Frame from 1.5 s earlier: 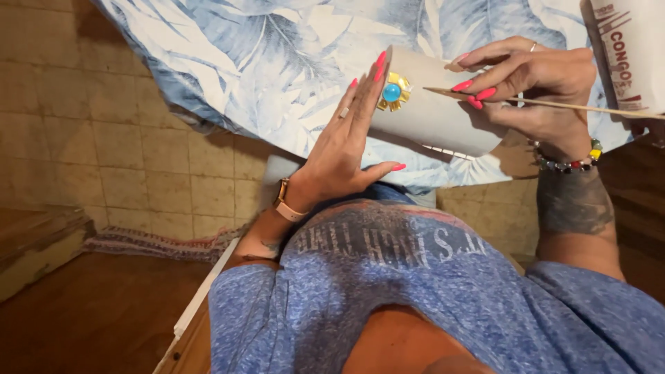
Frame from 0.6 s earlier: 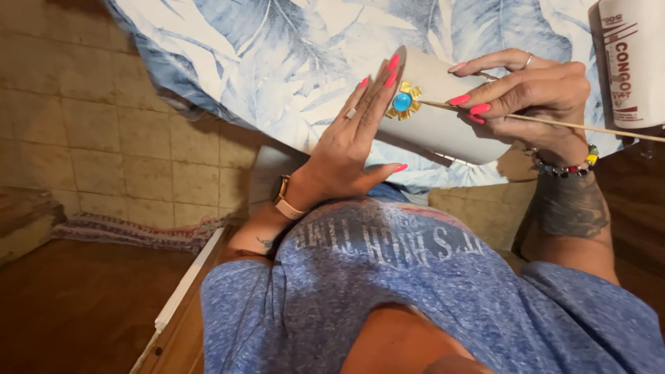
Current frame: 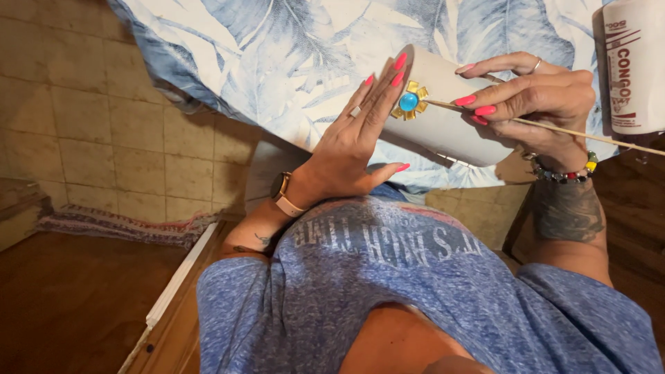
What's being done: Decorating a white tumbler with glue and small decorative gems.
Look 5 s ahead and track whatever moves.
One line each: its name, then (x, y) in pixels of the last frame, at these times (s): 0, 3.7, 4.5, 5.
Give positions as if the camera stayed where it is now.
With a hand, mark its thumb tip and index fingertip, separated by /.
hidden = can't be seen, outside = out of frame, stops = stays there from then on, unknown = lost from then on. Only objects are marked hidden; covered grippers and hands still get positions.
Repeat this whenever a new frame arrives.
thin wooden stick: (547, 127) outside stops
left hand: (410, 163)/(399, 86) (476, 301)/(561, 186) (476, 218)/(502, 111) (507, 195)/(563, 172)
right hand: (485, 127)/(483, 118) (610, 288)/outside (476, 365)/(520, 338) (492, 94)/(510, 95)

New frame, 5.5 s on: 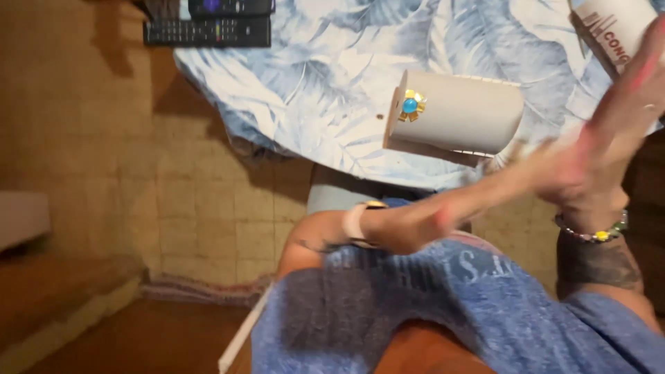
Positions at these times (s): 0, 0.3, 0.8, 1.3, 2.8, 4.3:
left hand: (437, 215)/(530, 177) (333, 161)/(361, 182) (374, 127)/(369, 94) (407, 145)/(392, 83) (402, 146)/(390, 89) (404, 151)/(392, 92)
right hand: (516, 109)/outside (488, 118)/(496, 94) (431, 140)/(432, 129) (396, 154)/(397, 113) (420, 132)/(401, 123) (424, 135)/(412, 121)

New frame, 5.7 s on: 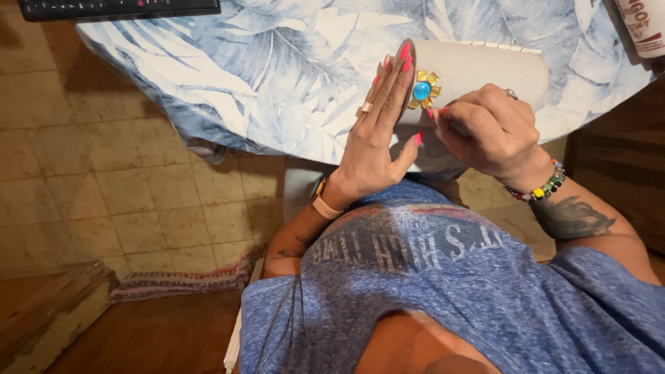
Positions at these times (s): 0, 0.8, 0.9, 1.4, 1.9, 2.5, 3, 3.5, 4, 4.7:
right hand: (437, 112)/(450, 113) (441, 113)/(457, 108) (448, 108)/(457, 100) (451, 104)/(449, 93) (450, 105)/(451, 93) (465, 97)/(454, 81) (469, 87)/(448, 82) (469, 88)/(445, 79) (463, 54)/(451, 58) (450, 98)/(439, 68)

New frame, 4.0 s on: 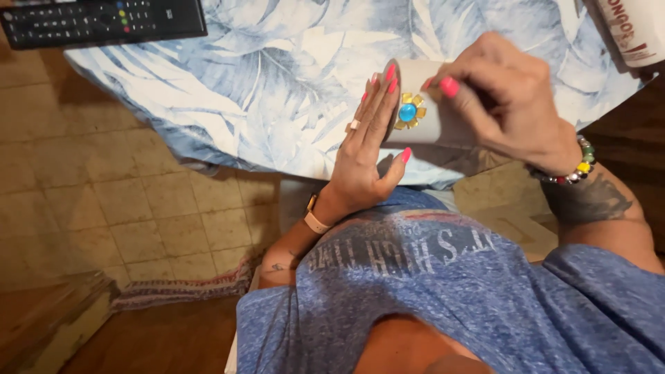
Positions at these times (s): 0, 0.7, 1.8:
right hand: (444, 78)/(434, 81) (434, 120)/(422, 90) (429, 114)/(426, 90)

